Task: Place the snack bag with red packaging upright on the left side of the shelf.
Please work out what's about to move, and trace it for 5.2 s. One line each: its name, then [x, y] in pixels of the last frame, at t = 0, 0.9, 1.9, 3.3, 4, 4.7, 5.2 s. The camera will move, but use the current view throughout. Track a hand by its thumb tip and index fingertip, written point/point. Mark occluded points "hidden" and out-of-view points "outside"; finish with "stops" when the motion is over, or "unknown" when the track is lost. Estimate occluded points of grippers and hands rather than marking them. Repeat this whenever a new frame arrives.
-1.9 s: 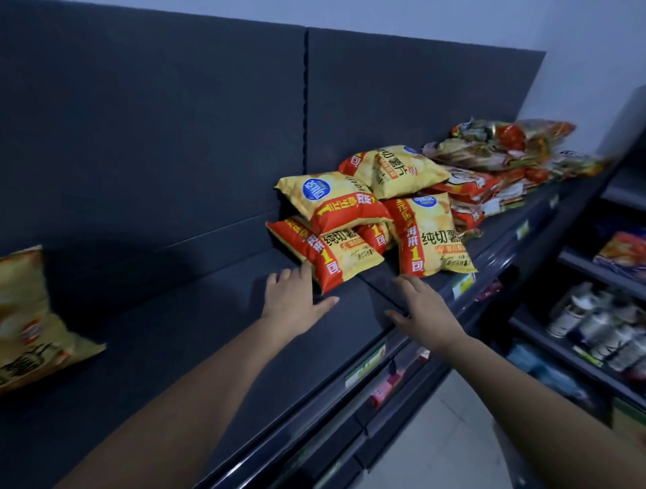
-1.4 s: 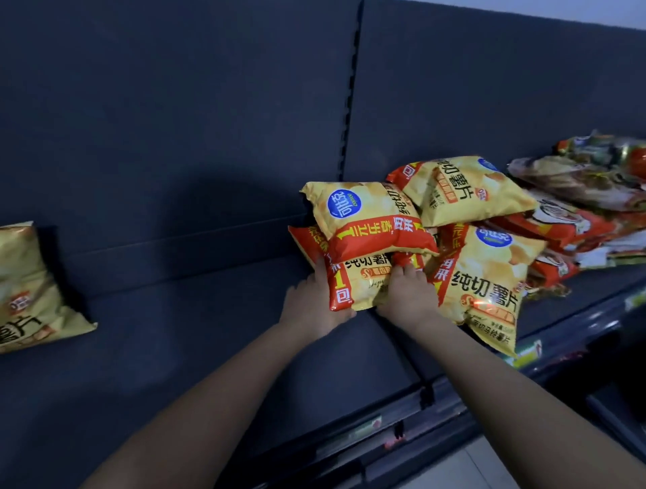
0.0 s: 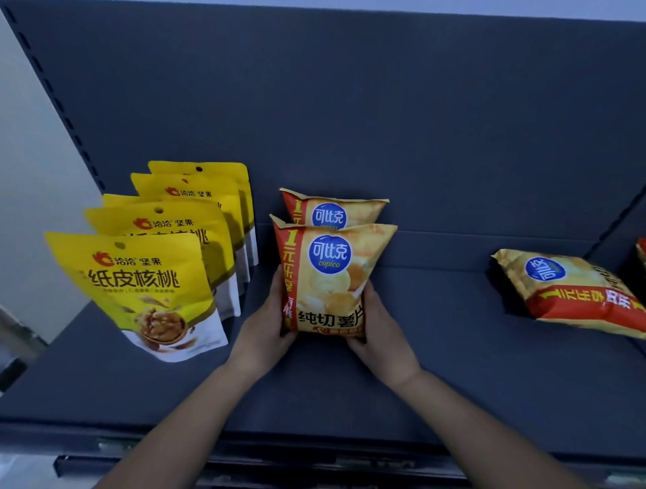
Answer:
yellow potato chip bag: [570, 291] [570, 291] [512, 307] [406, 309] [323, 327] [292, 334] [292, 334]
left hand: [302, 325]/[281, 257] [370, 321]/[338, 243] [477, 303]/[441, 273] [402, 403]/[365, 309] [287, 402]/[273, 314] [508, 382]/[505, 335] outside
right hand: [341, 328]/[356, 268] [390, 349]/[407, 279] [630, 343]/[629, 349] [441, 398]/[459, 326] [349, 415]/[353, 338] [593, 396]/[564, 331] outside

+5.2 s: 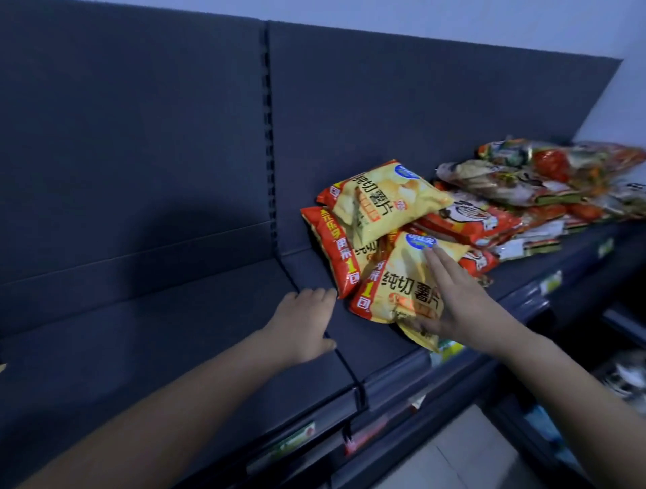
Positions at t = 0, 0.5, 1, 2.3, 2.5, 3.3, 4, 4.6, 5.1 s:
yellow potato chip bag: [412, 282] [412, 279] [389, 307] [68, 283] [57, 285] [42, 273] stops
yellow potato chip bag: [386, 199] [386, 199] [386, 199] [386, 199] [386, 199] [386, 199] [389, 301] [357, 254] [92, 296]
left hand: [341, 338]/[338, 291] [372, 320]/[375, 272] [344, 359]/[347, 305] [51, 354]/outside [38, 365]/outside [225, 350]/[220, 314] [332, 304]/[353, 258] [329, 312]/[322, 249] [85, 379]/outside
right hand: [407, 322]/[424, 243] [393, 334]/[447, 268] [368, 373]/[425, 293] [99, 350]/[99, 262] [86, 346]/[100, 262] [236, 308]/[231, 270] [361, 335]/[395, 351] [343, 315]/[371, 261] [101, 357]/[98, 305]

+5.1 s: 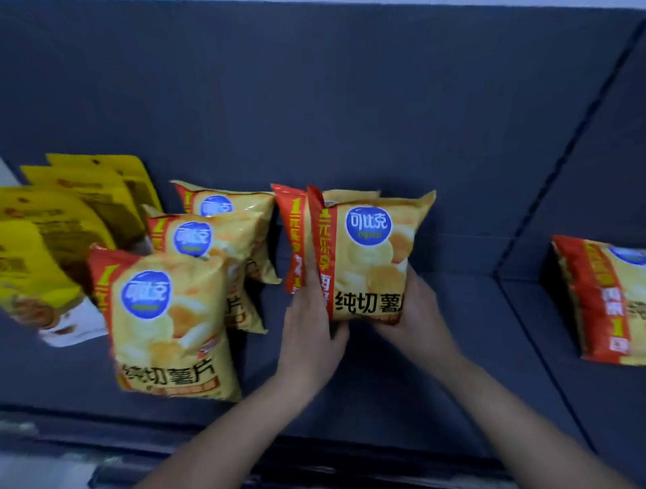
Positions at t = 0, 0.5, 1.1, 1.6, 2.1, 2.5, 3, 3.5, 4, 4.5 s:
yellow potato chip bag: [368, 257] [317, 280] stops
yellow potato chip bag: [606, 299] [606, 299] [606, 299] outside [626, 302] [568, 307] [454, 338] [335, 334] [320, 339] [310, 343]
left hand: [345, 319]/[313, 252] [301, 337]/[270, 274] [436, 347]/[447, 311] [626, 374]/[584, 299] [576, 350]/[561, 301] [504, 349]/[507, 303] [393, 398]/[394, 328] [285, 400]/[280, 331] [276, 412]/[267, 343] [266, 440]/[250, 372]
right hand: [364, 308]/[373, 266] [325, 333]/[333, 275] [476, 341]/[484, 294] outside [602, 374]/[604, 341] [555, 386]/[564, 353] [441, 423]/[459, 387] [326, 413]/[353, 380] [324, 412]/[347, 374] [322, 434]/[355, 361]

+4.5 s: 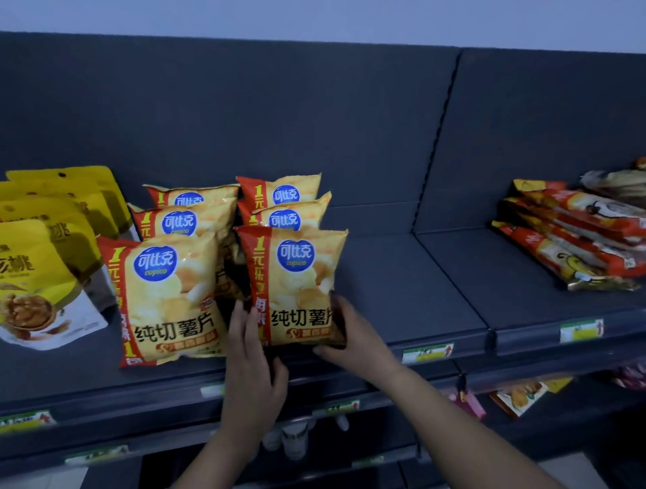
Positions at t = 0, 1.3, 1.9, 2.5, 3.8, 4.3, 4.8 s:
yellow potato chip bag: [293, 285] hidden hidden [260, 309] stops
red snack bag with cow mascot: [583, 205] [637, 193] [634, 196] [593, 182] [380, 201] [363, 199] [358, 198]
left hand: [276, 351]/[256, 303] [606, 215]/[602, 225] [638, 206]/[589, 207] [594, 218]/[586, 192] [370, 236]/[360, 226] [355, 254]/[348, 242] [355, 250]/[341, 239]
right hand: [314, 344]/[328, 292] outside [634, 205]/[634, 222] [607, 200]/[600, 195] [394, 230]/[396, 217] [398, 244]/[395, 233] [398, 241]/[396, 233]

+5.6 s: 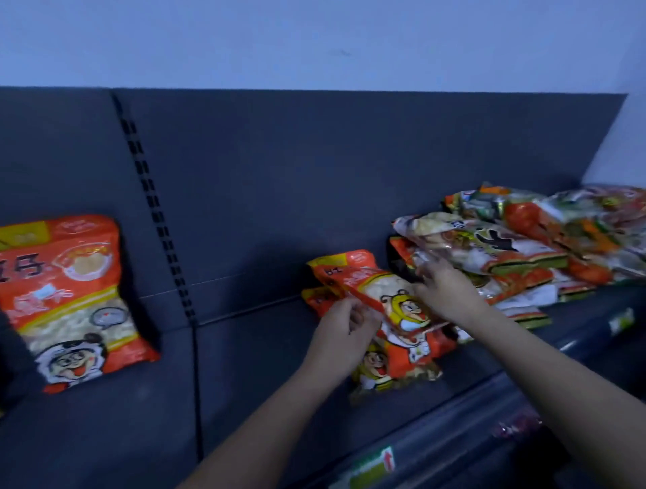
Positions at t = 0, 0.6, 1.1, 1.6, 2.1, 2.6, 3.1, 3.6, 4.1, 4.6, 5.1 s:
red snack bag with bee mascot: [376, 292] [395, 289] [322, 232] [161, 303] [110, 318] [125, 306] [123, 308] [103, 312] [95, 320] stops
red snack bag with cow mascot: [409, 343] [409, 343] [409, 343] [409, 343] [409, 343] [409, 343] [409, 343] [409, 343] [381, 312] [398, 311] [389, 303]
left hand: [382, 313]/[375, 314] [428, 316]/[393, 282] [343, 322]/[303, 255] [144, 416]/[68, 355] [68, 426]/[0, 369] [86, 409]/[45, 353] [90, 404]/[67, 352] [91, 400]/[20, 364] [346, 332]/[338, 316] [430, 351]/[392, 288] [403, 339]/[379, 287]
right hand: [411, 284]/[419, 281] [424, 314]/[426, 307] [359, 305]/[359, 265] [188, 390]/[185, 352] [120, 400]/[124, 366] [132, 388]/[137, 341] [140, 380]/[140, 331] [151, 397]/[152, 342] [356, 304]/[356, 282] [425, 359]/[419, 316] [408, 348]/[400, 291]

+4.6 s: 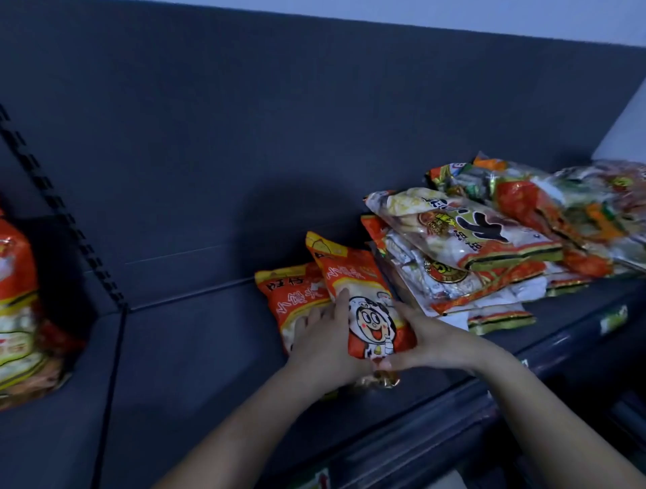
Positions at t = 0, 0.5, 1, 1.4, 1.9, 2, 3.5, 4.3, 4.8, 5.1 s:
red snack bag with cow mascot: [361, 302] [350, 293] [146, 280] outside outside outside outside stops
red snack bag with bee mascot: [301, 308] [301, 308] [301, 308] [301, 308] [301, 308] [301, 308] [316, 314] [88, 298] outside outside
left hand: [384, 359]/[349, 280] [354, 342]/[334, 278] [138, 381]/[65, 272] outside outside outside [328, 393]/[306, 307] [90, 450]/[86, 359] outside outside
right hand: [377, 368]/[381, 311] [360, 353]/[363, 281] [145, 364]/[155, 267] [0, 457]/outside [27, 451]/outside [27, 459]/outside [343, 371]/[333, 307] [106, 425]/[69, 366] outside outside

